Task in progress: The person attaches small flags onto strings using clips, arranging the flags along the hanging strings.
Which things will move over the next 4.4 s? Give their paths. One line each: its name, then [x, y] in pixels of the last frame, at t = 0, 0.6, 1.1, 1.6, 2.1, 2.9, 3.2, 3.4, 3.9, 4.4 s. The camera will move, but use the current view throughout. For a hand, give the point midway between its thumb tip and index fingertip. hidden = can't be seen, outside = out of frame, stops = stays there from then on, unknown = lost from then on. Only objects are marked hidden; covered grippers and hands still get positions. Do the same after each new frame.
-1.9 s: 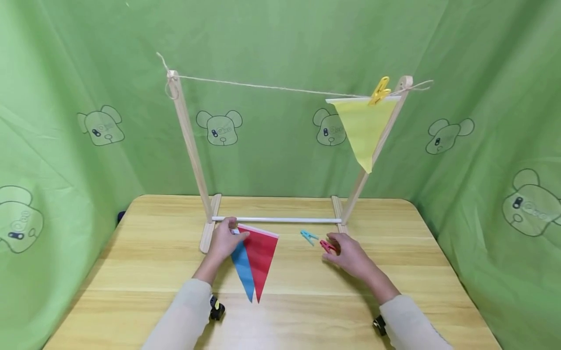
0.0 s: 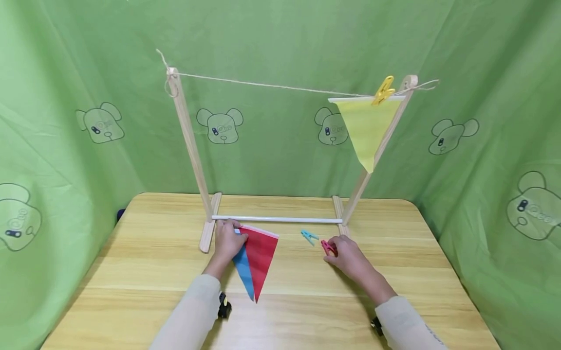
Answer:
right hand: [340, 251] [340, 251] [340, 251] [339, 250] [340, 248] [340, 246] [341, 243] stops

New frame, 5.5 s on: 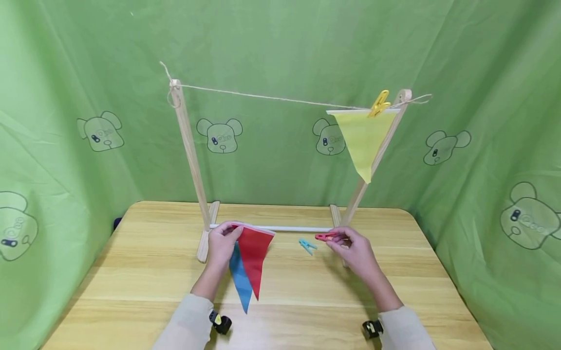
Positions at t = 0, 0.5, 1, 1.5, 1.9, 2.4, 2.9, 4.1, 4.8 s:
red triangular flag: [253, 251] [254, 243] [255, 233] [257, 226] [257, 219] [259, 210] [263, 204] [273, 188] [278, 177]
red clothespin: [326, 236] [325, 227] [323, 219] [323, 209] [320, 201] [322, 188] [324, 179] [325, 155] [327, 139]
left hand: [257, 223] [257, 217] [257, 211] [257, 205] [256, 200] [258, 191] [260, 184] [270, 165] [273, 155]
right hand: [341, 237] [341, 228] [341, 218] [341, 211] [338, 203] [340, 190] [342, 180] [344, 157] [349, 141]

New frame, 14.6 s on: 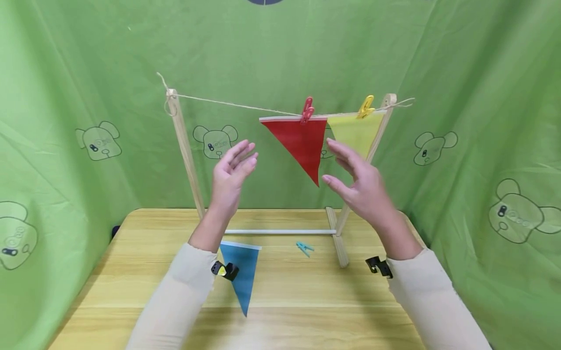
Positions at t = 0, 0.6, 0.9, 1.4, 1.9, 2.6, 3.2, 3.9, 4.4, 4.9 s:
left hand: [265, 150] [260, 170] [257, 177] [257, 193] [255, 207] [246, 230] [242, 239] stops
right hand: [338, 162] [334, 190] [334, 200] [330, 216] [326, 226] [322, 240] [321, 244] [319, 246] stops

